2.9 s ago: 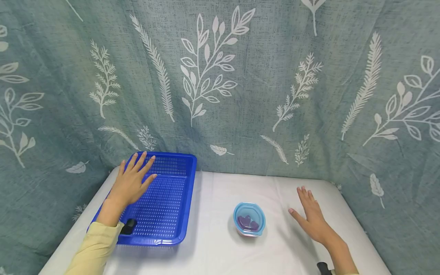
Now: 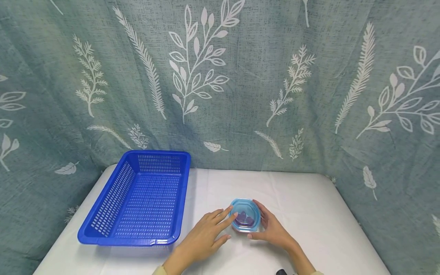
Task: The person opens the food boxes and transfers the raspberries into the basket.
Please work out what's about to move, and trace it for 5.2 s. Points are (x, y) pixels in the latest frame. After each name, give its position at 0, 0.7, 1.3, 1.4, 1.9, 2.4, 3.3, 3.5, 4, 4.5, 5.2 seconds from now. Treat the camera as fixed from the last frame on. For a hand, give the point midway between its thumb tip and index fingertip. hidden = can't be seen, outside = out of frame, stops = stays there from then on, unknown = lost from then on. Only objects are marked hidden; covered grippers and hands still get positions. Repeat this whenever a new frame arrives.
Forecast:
light blue plastic lid: (245, 214) (245, 214) (246, 214) (246, 214) (245, 214) (246, 214) (247, 210) (248, 210) (247, 210) (248, 209) (238, 198)
left hand: (238, 222) (239, 218) (239, 220) (239, 220) (239, 220) (239, 220) (241, 212) (241, 214) (240, 210) (242, 207) (238, 197)

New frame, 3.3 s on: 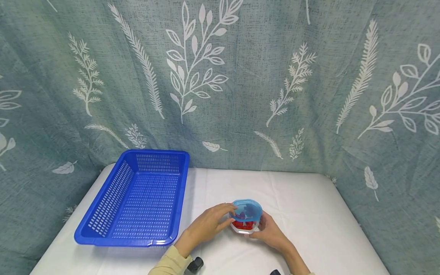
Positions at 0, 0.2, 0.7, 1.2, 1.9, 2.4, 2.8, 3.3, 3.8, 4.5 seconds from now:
light blue plastic lid: (246, 211) (246, 211) (246, 211) (247, 210) (237, 199) (229, 191) (224, 189) (220, 195) stops
left hand: (240, 213) (240, 215) (239, 211) (241, 207) (236, 198) (228, 187) (222, 183) (219, 187) stops

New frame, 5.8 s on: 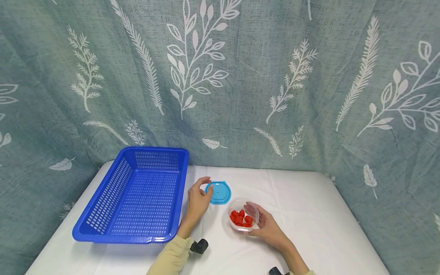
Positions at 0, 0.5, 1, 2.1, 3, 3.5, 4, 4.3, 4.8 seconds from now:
left hand: (217, 181) (224, 189) (236, 201) (245, 211) (244, 217) (244, 219) (247, 218) (247, 218) (249, 215)

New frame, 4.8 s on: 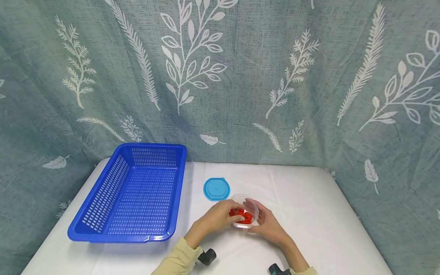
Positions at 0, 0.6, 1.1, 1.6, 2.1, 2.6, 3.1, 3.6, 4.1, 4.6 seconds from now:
red raspberry: hidden (239, 212) (239, 211) (234, 206) (237, 206) (218, 200) (177, 168) (160, 151) (159, 154) (151, 165)
left hand: (249, 212) (248, 211) (247, 210) (243, 204) (245, 204) (229, 199) (190, 166) (172, 151) (169, 154) (162, 165)

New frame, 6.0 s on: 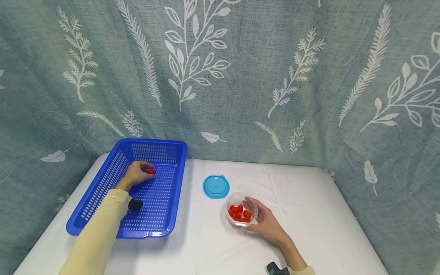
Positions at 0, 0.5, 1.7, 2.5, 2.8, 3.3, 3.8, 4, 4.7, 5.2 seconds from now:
left hand: (161, 172) (159, 155) (214, 174) (241, 199) (243, 202) (243, 205) (240, 208) (241, 209) (243, 211) (247, 211)

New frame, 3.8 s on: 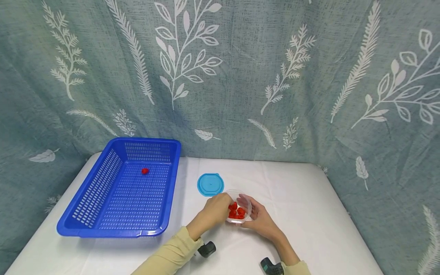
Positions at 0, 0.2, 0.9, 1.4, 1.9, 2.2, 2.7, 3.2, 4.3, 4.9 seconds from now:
red raspberry: hidden hidden hidden hidden (231, 205) (228, 203) (225, 201) (213, 203) (152, 147) (156, 166)
left hand: (235, 205) (235, 206) (237, 208) (242, 208) (240, 204) (238, 201) (234, 200) (223, 201) (164, 146) (167, 166)

